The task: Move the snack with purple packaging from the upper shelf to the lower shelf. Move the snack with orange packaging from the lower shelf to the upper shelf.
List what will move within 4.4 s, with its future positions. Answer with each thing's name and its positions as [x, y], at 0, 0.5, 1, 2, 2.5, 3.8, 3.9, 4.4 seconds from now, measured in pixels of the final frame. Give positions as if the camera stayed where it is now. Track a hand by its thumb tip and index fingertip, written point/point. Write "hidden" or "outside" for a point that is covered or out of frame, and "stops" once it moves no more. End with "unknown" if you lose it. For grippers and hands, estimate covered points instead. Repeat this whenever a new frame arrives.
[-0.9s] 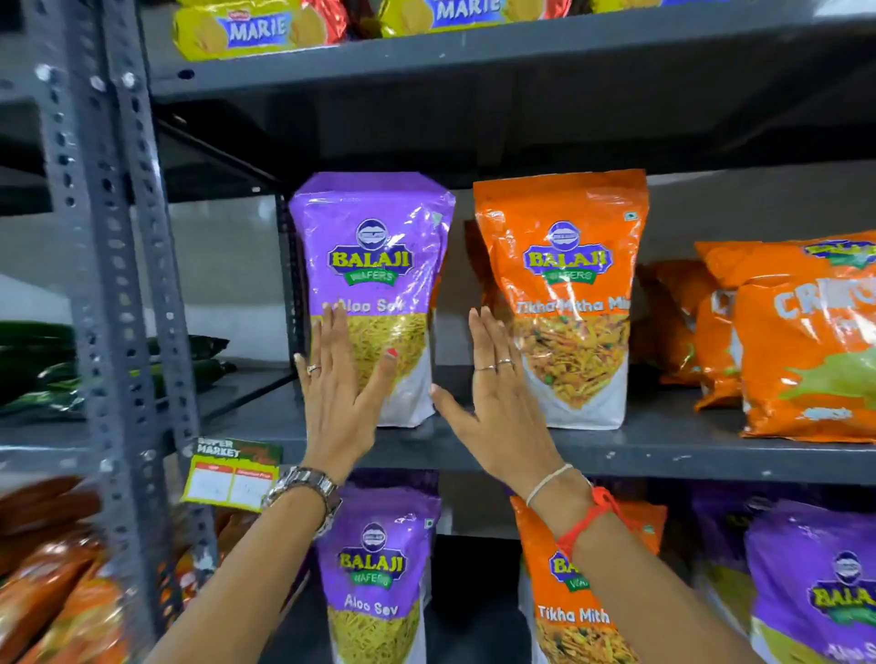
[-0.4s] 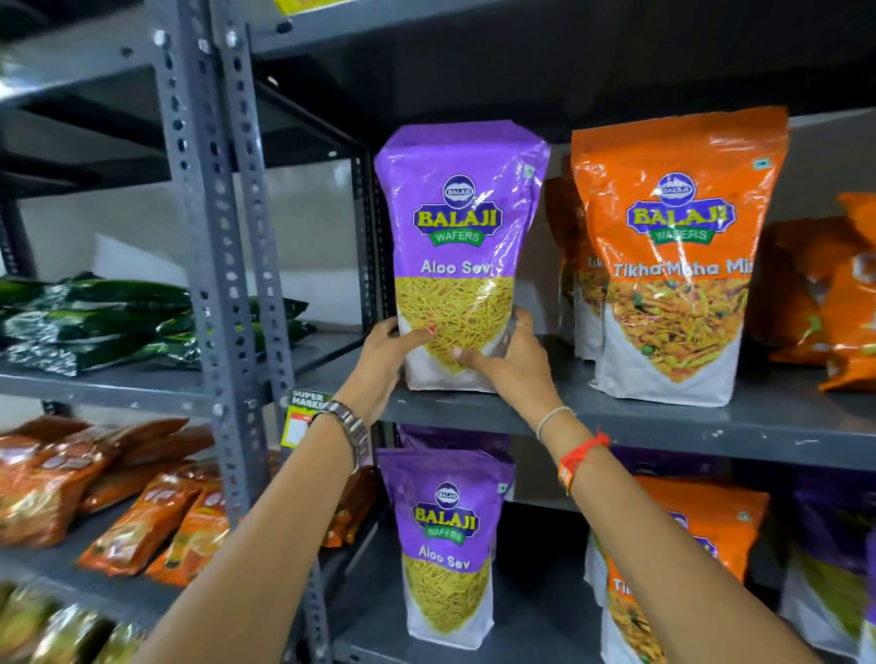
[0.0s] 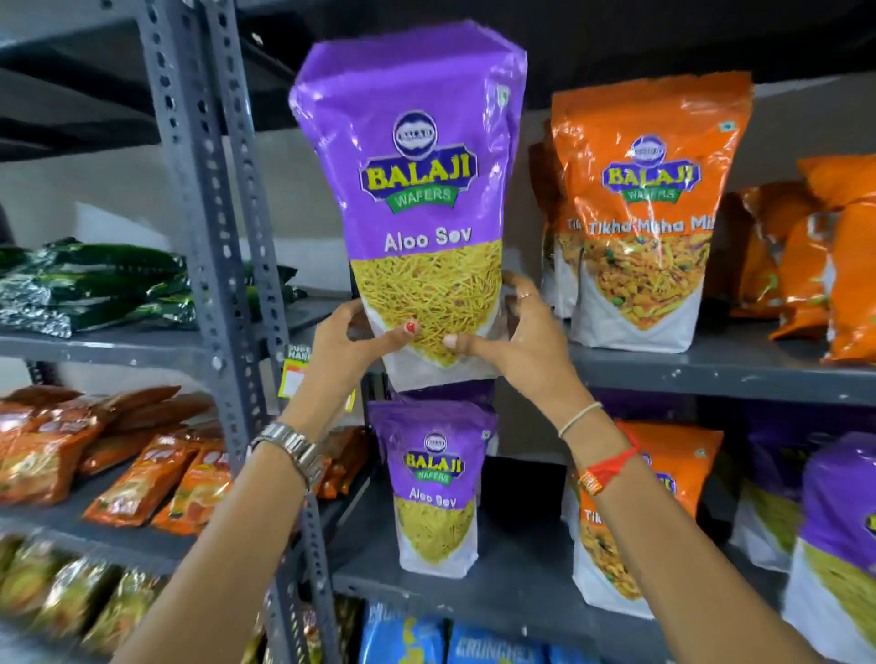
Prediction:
purple Aloo Sev snack bag: [422, 212] [456, 445] [510, 512] [518, 484] stops
orange Tikha Mitha Mix snack bag: [641, 518] [641, 518] [641, 518] [640, 488] [657, 523] [462, 194] [452, 201] [442, 223]
left hand: [421, 331]/[396, 307] [473, 568]/[423, 489] [535, 606]/[488, 574] [623, 559]/[581, 514] [627, 603]/[599, 552] [439, 261]/[428, 241] [427, 264]/[420, 246] [420, 274]/[405, 259]
right hand: [435, 339]/[481, 275] [490, 565]/[510, 480] [531, 600]/[552, 549] [630, 577]/[673, 542] [654, 619]/[690, 599] [472, 258]/[500, 250] [460, 259]/[486, 254] [449, 275]/[467, 269]

